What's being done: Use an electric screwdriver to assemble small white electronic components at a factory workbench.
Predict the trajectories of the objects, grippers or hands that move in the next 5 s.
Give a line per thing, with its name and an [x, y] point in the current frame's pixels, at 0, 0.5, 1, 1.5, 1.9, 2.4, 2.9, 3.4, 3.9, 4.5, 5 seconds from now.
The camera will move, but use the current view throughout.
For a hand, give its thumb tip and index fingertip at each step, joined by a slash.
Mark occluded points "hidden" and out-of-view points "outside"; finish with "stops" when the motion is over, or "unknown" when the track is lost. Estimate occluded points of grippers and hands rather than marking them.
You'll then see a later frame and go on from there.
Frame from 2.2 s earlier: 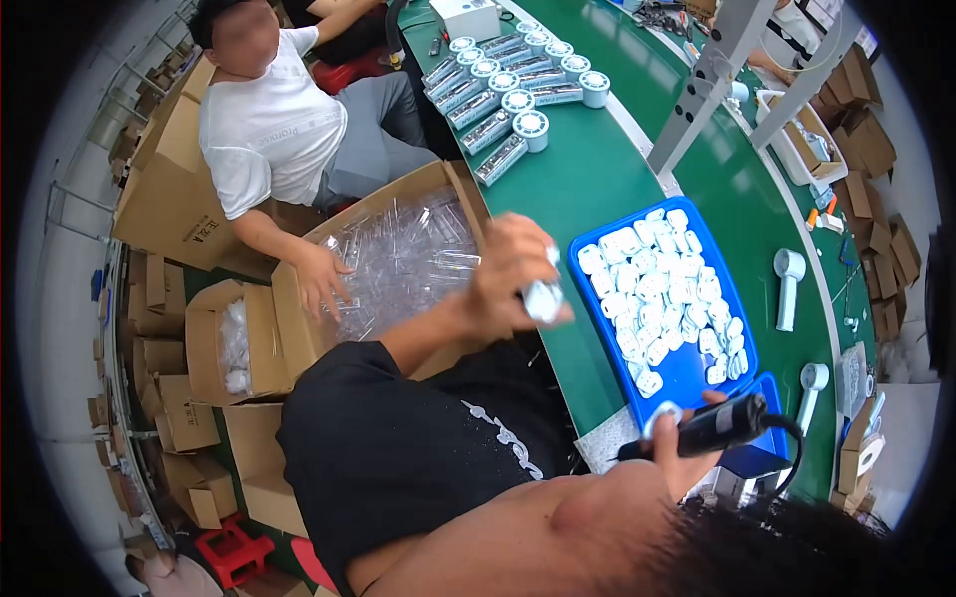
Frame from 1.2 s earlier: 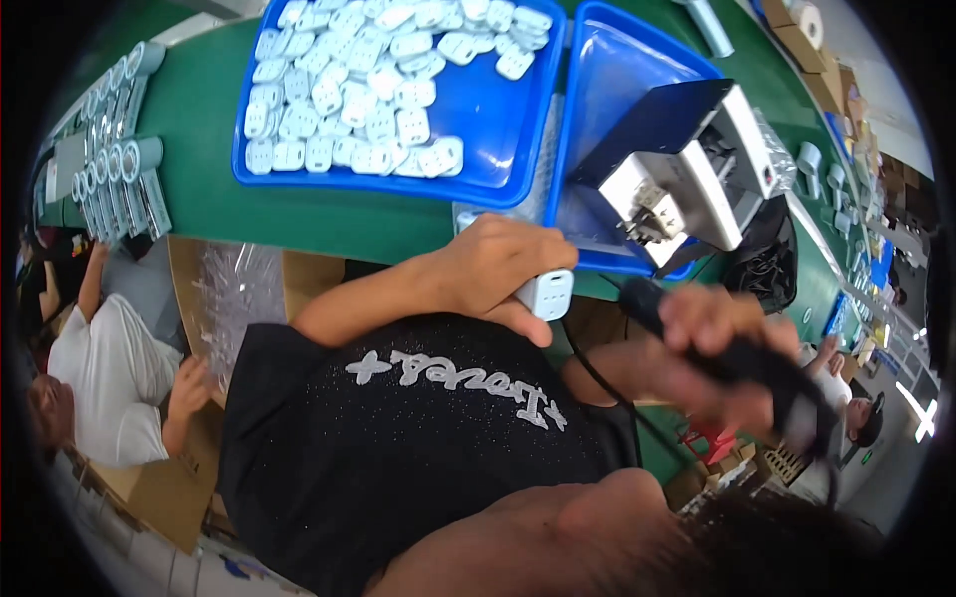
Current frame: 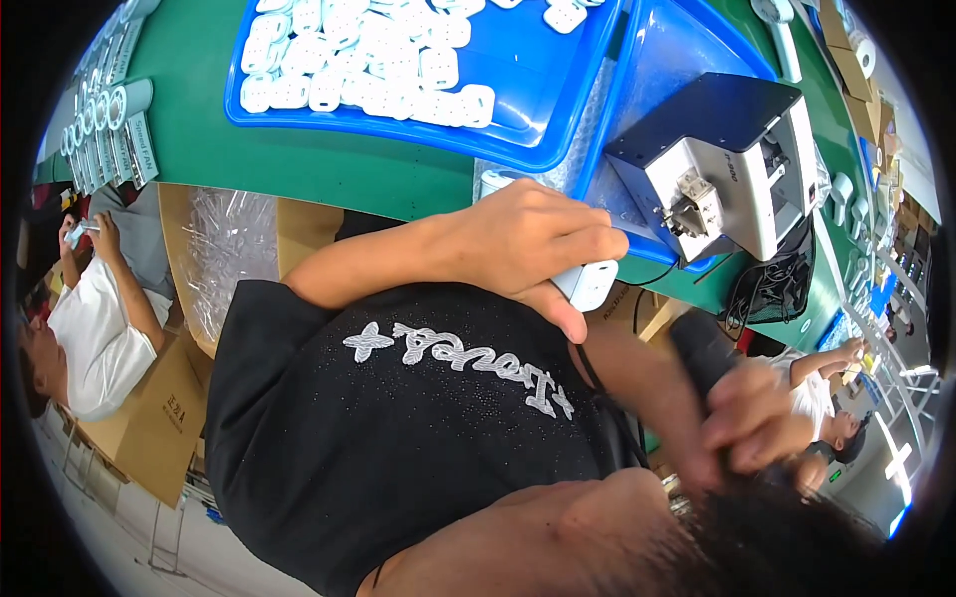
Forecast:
black electric screwdriver: [724, 396] [686, 434] [664, 415] [468, 57] [486, 50] [553, 91] [700, 245] [769, 386] [732, 402] [793, 303] [712, 400]
pale blue handheld fan: [556, 246] [564, 251] [558, 260] hidden [790, 46] stops
pale blue handheld fan: [140, 127] [140, 127] [140, 127] [140, 127] [140, 127] [208, 160] [529, 238] [564, 254] [567, 251] [560, 261] [564, 259]
small pale blue end cap: [593, 284] [601, 284] [594, 306] hidden hidden hidden hidden hidden hidden hidden hidden
small pale blue end cap: hidden hidden hidden hidden hidden [479, 164] [571, 264] [591, 275] [603, 283] [593, 286] [601, 283]
left hand: [577, 346]/[609, 251] [580, 349]/[610, 249] [578, 355]/[607, 253] outside outside [197, 159]/[190, 127] [568, 299]/[590, 231] [576, 328]/[612, 250] [584, 336]/[620, 251] stops
right hand: [781, 488]/[841, 417] [756, 498]/[810, 413] [707, 532]/[816, 479] [488, 119]/[509, 45] [495, 103]/[508, 35] [445, 168]/[494, 18] [665, 294]/[709, 210] [766, 482]/[822, 348] [743, 495]/[837, 466] [820, 415]/[851, 277] [719, 566]/[792, 542]

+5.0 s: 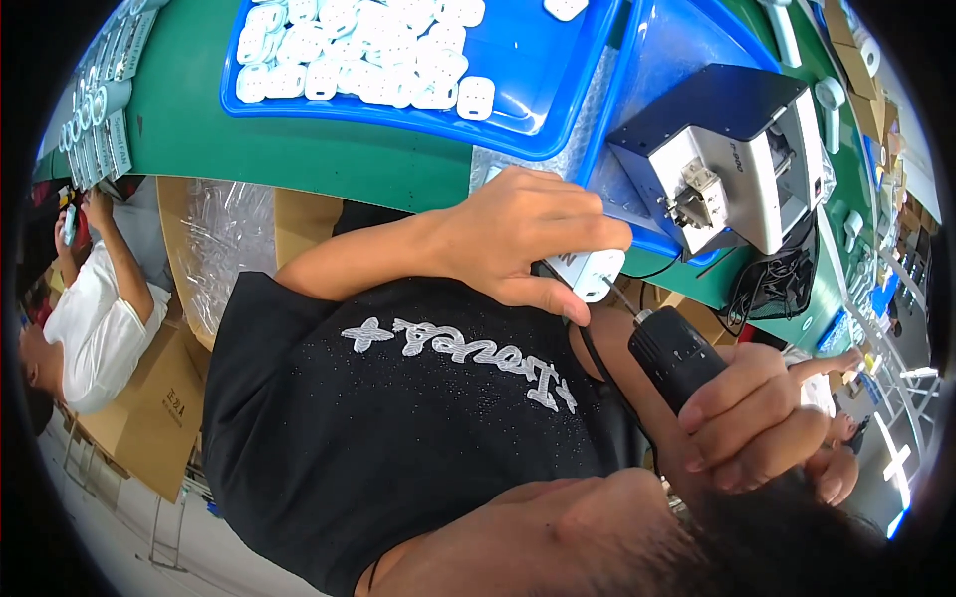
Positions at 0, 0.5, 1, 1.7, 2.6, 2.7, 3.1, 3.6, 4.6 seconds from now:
black electric screwdriver: [714, 396] [742, 381] [718, 416] [721, 396] [708, 409] [709, 408] [710, 403] [734, 428] [678, 175]
right hand: [721, 566]/[795, 544] [773, 513]/[818, 440] [764, 535]/[838, 460] [722, 506]/[836, 515] [775, 532]/[830, 539] [774, 529]/[828, 535] [764, 517]/[824, 519] [753, 530]/[808, 529] [601, 166]/[684, 153]

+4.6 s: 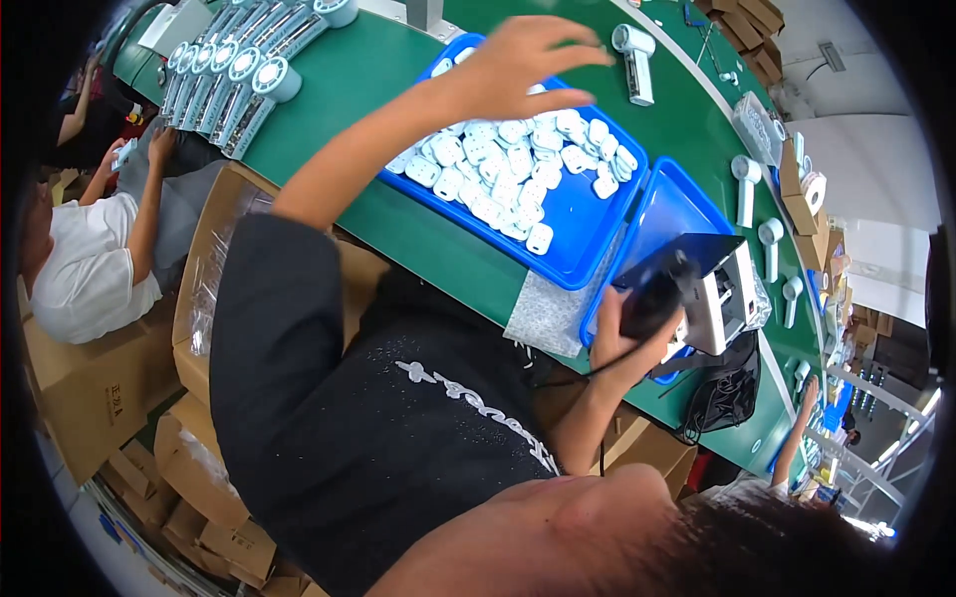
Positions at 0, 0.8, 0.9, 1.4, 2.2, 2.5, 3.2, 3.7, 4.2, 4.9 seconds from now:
black electric screwdriver: [656, 296] [604, 118] [629, 210] [640, 338] [692, 412] [681, 392] [729, 372] [678, 440] [662, 415] [514, 210]
pale blue handheld fan: [260, 104] [244, 137] [273, 191] [570, 320] [578, 325] [575, 330] [569, 332] [576, 335] [574, 333] [579, 11]
small pale blue end cap: hidden hidden [568, 208] [586, 345] [595, 351] [595, 357] [587, 354] [598, 353] [603, 352] hidden
left hand: [585, 96]/[601, 52] [256, 172]/[237, 155] [304, 194]/[273, 187] [583, 381]/[601, 326] [592, 386]/[610, 334] [594, 391]/[612, 336] [592, 391]/[605, 337] [596, 388]/[609, 335] [600, 386]/[615, 334] [607, 71]/[628, 57]
right hand: [610, 289]/[660, 283] [571, 148]/[606, 108] [578, 200]/[618, 165] [598, 342]/[630, 314] [736, 477]/[785, 438] [718, 447]/[773, 419] [761, 454]/[780, 357] [728, 501]/[752, 447] [727, 480]/[720, 471] [545, 247]/[545, 186]

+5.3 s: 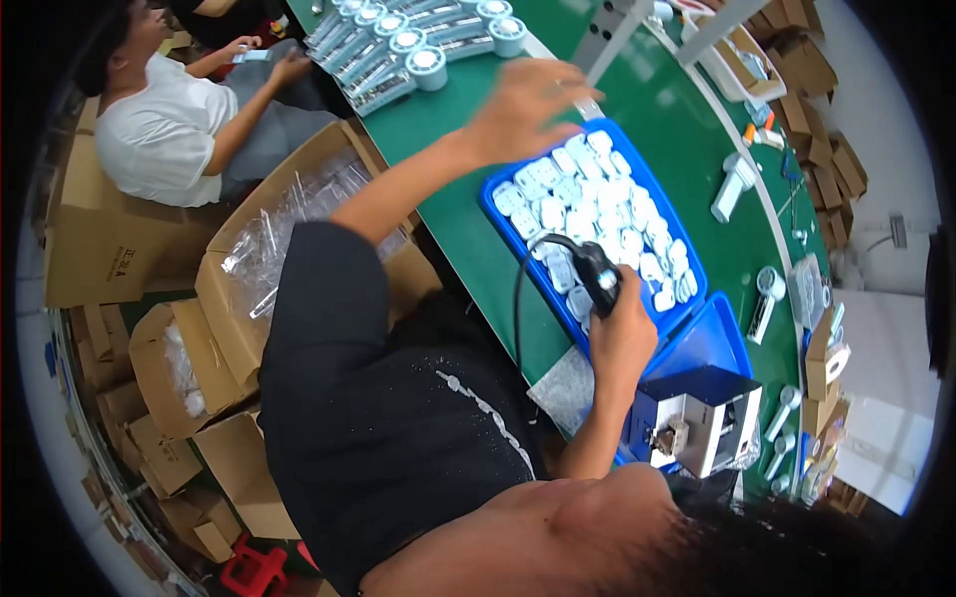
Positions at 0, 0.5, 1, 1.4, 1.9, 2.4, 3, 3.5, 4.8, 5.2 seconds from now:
black electric screwdriver: [597, 278] [650, 350] [642, 450] [696, 517] [674, 522] [683, 496] [659, 517] [672, 517] [675, 504] [622, 310]
pale blue handheld fan: [400, 82] [448, 159] [586, 420] [597, 416] [597, 422] [597, 427] [596, 427] [597, 425] [588, 389] [720, 221]
small pale blue end cap: hidden [608, 351] [592, 445] [604, 431] [609, 444] [610, 448] [611, 447] [611, 445] [599, 444] hidden
left hand: [570, 124]/[591, 96] [430, 179]/[395, 97] [579, 450]/[618, 417] [593, 454]/[626, 427] [590, 464]/[625, 435] [594, 467]/[625, 436] [595, 468]/[623, 434] [592, 469]/[621, 436] [594, 439]/[625, 423] [721, 233]/[732, 209]
right hand: [603, 316]/[628, 273] [601, 350]/[647, 307] [589, 441]/[623, 415] [688, 531]/[724, 488] [701, 592]/[750, 529] [712, 532]/[752, 523] outside/[746, 543] [694, 587]/[750, 530] [701, 577]/[756, 538] [599, 338]/[643, 324]

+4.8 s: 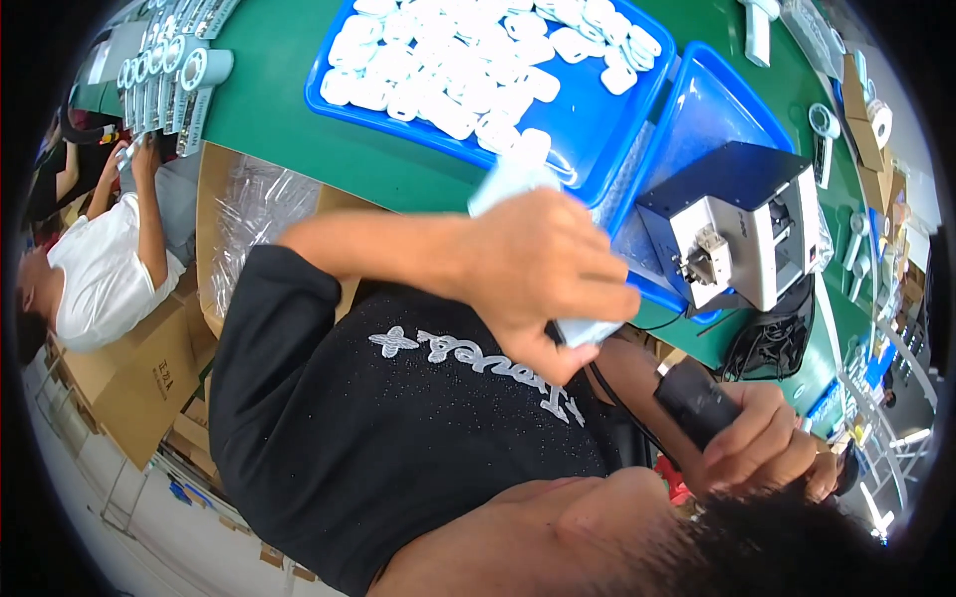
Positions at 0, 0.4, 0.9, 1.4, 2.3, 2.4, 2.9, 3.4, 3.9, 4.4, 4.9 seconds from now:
black electric screwdriver: [714, 421] [561, 119] [513, 102] [667, 194] [794, 347] [776, 362] [774, 416] [770, 421] [738, 468] [705, 434] [797, 338]
pale blue handheld fan: [550, 254] outside hidden hidden hidden hidden hidden hidden hidden hidden hidden
pale blue handheld fan: [197, 97] [197, 97] [197, 97] [269, 171] [583, 291] [591, 297] [586, 298] [590, 298] stops
small pale blue end cap: hidden hidden hidden [578, 233] [606, 305] [615, 312] [611, 314] [614, 317] stops
left hand: [582, 324]/[622, 288] outside [229, 74]/[184, 87] [227, 209]/[243, 124] [599, 348]/[623, 295] [603, 348]/[628, 294] [600, 352]/[623, 297] [600, 354]/[624, 299] [603, 353]/[629, 299] stops
right hand: [742, 548]/[826, 502] [549, 169]/[602, 125] [537, 144]/[559, 106] [572, 215]/[620, 150] [790, 461]/[836, 351] [794, 446]/[828, 327] [773, 547]/[845, 413] [762, 532]/[830, 403] [752, 574]/[811, 502] [704, 547]/[785, 509] [824, 418]/[836, 309]

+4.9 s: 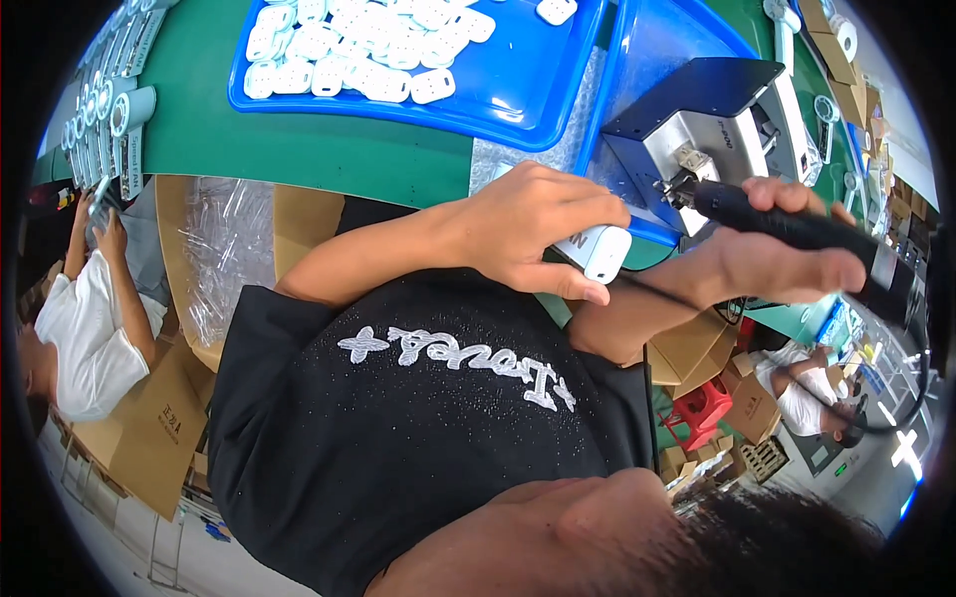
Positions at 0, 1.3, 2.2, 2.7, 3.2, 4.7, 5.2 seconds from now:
black electric screwdriver: [807, 239] [800, 283] [732, 389] [633, 383] [617, 369] [620, 329] [626, 330]
pale blue handheld fan: [575, 239] [583, 238] [533, 189] hidden hidden hidden hidden
small pale blue end cap: [606, 254] [611, 254] [584, 253] hidden hidden hidden hidden
left hand: [600, 294]/[616, 228] [595, 289]/[612, 223] [575, 275]/[612, 200] outside [485, 289]/[491, 293] [449, 164]/[463, 137] [462, 173]/[463, 168]
right hand: [857, 322]/[840, 204] [841, 385]/[853, 234] [758, 510]/[811, 406] [654, 415]/[657, 353] [639, 392]/[636, 344] [647, 354]/[642, 301] [626, 336]/[641, 298]

